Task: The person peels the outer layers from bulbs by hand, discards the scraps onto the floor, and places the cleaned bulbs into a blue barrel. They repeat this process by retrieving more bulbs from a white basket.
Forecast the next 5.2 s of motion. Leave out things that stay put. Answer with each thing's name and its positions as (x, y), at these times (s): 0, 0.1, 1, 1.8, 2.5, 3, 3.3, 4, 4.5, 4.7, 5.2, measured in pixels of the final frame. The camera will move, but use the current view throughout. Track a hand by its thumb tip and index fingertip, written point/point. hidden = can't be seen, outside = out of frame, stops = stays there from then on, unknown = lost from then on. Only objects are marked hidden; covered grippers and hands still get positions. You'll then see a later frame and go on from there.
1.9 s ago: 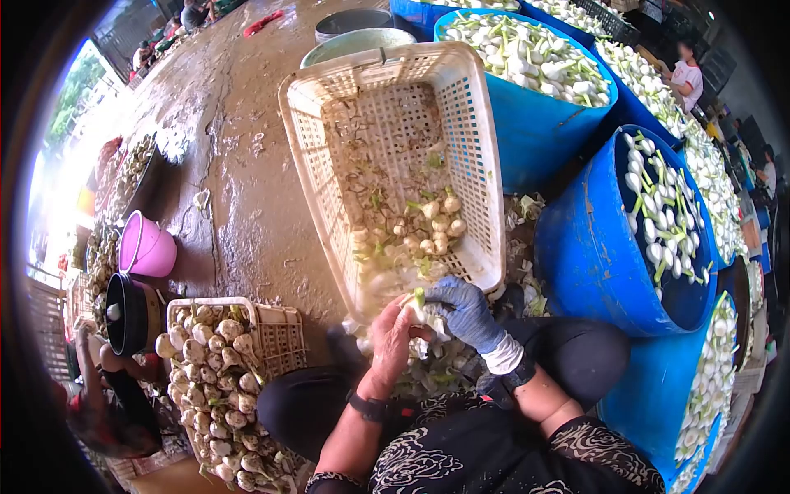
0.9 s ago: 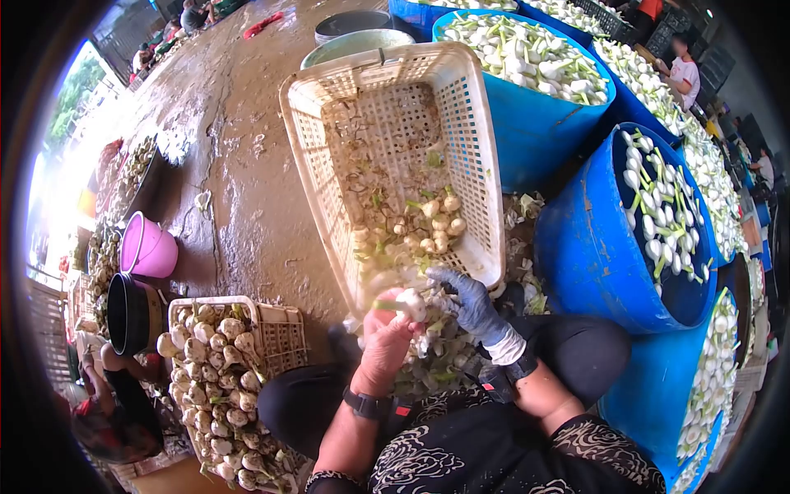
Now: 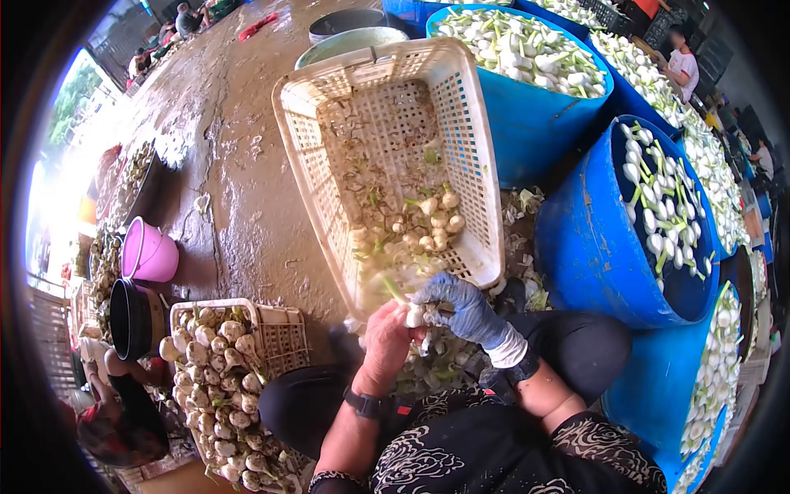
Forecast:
white garlic bulb with green stem: (428, 205) (428, 205) hidden (354, 280) (362, 298) (397, 300) (392, 301) (391, 300) (390, 303) (399, 304) (419, 310)
left hand: (399, 308)/(413, 301) (397, 309)/(409, 304) (403, 291)/(401, 284) (353, 283)/(355, 274) (383, 312)/(352, 285) (416, 318)/(389, 290) (395, 308)/(386, 287) (397, 299)/(402, 295) (410, 312)/(397, 292) (418, 309)/(397, 288) (417, 323)/(414, 296)
right hand: (426, 313)/(416, 298) (428, 311)/(422, 301) (415, 198)/(421, 192) (382, 263)/(379, 257) (417, 303)/(416, 306) (405, 283)/(407, 297) (413, 300)/(413, 295) (414, 290)/(413, 286) (418, 297)/(414, 289) (416, 301)/(414, 293) (432, 282)/(433, 285)

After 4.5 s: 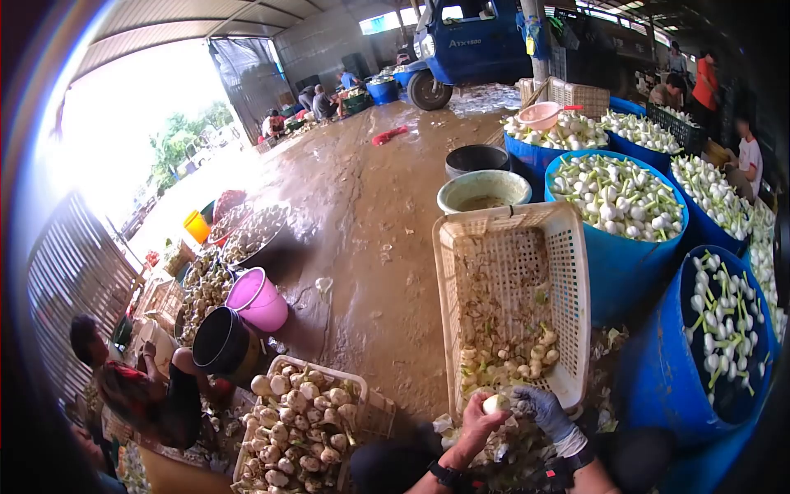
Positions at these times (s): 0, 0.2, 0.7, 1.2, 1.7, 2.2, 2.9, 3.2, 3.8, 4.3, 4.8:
white garlic bulb with green stem: (495, 404) (501, 406) (515, 412) (491, 406) (505, 415) (599, 243) hidden hidden hidden hidden hidden
white garlic bulb with green stem: hidden hidden hidden hidden hidden hidden hidden hidden (499, 367) (490, 389) (501, 399)
left hand: (509, 412)/(501, 398) (514, 412)/(500, 396) (513, 419)/(515, 401) (478, 395)/(491, 393) (501, 411)/(500, 419) (486, 387)/(492, 390) (490, 384)/(492, 384) (493, 384)/(494, 383) (484, 382)/(485, 382) (489, 390)/(487, 383) (505, 405)/(496, 391)
right hand: (517, 403)/(515, 396) (514, 406)/(514, 400) (529, 394)/(529, 397) (521, 404)/(528, 398) (517, 408)/(515, 393) (537, 302)/(529, 299) (497, 414)/(496, 411) (504, 427)/(505, 421) (506, 370)/(506, 361) (522, 376)/(518, 386) (510, 394)/(509, 393)

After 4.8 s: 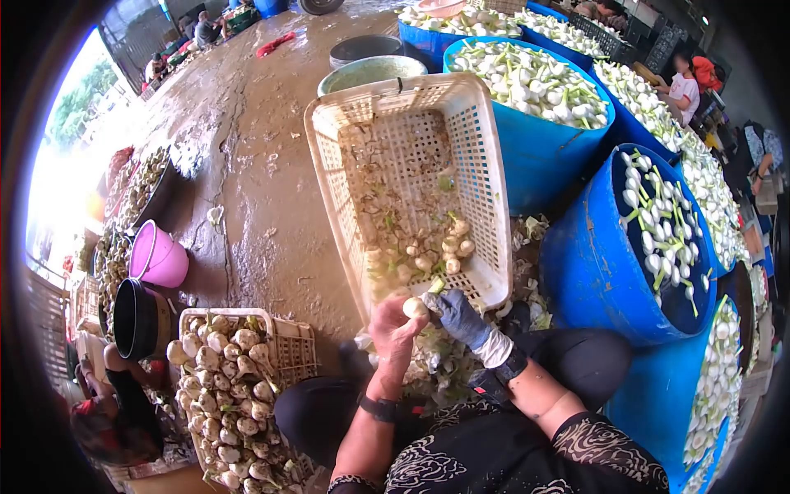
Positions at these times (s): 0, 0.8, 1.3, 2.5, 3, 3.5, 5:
white garlic bulb with green stem: (416, 308) (420, 303) (412, 305) (421, 313) (428, 315) (397, 318) (419, 255)
left hand: (423, 315)/(408, 299) (437, 315)/(418, 292) (417, 305)/(415, 301) (435, 323)/(420, 299) (441, 329)/(427, 304) (384, 306)/(398, 303) (395, 299)/(406, 308)
right hand: (426, 301)/(425, 299) (432, 301)/(429, 295) (432, 312)/(430, 309) (441, 318)/(436, 302) (441, 302)/(443, 296) (463, 327)/(449, 324) (434, 265)/(430, 261)

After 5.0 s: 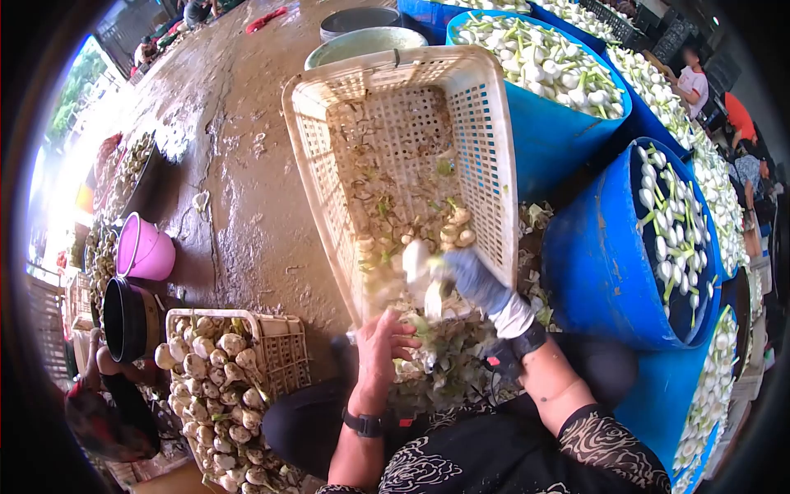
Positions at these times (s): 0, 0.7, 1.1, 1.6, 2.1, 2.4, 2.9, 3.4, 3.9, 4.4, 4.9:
white garlic bulb with green stem: hidden hidden (389, 287) (396, 304) (408, 309) (400, 307) (373, 317) (397, 318) (385, 334) (327, 377) (370, 355)
left hand: (389, 310)/(401, 317) (409, 302)/(409, 296) (378, 300)/(373, 296) (403, 323)/(377, 299) (410, 337)/(390, 311) (399, 337)/(386, 316) (364, 320)/(371, 310) (397, 323)/(400, 324) (369, 373)/(366, 359) (308, 370)/(318, 362) (348, 339)/(367, 337)
right hand: (434, 272)/(429, 265) (455, 228)/(454, 219) (394, 284)/(395, 271) (405, 282)/(406, 285) (419, 290)/(413, 298) (417, 285)/(412, 292) (392, 314)/(384, 304) (419, 309)/(419, 302) (403, 287)/(394, 280) (400, 353)/(399, 350) (419, 370)/(421, 330)

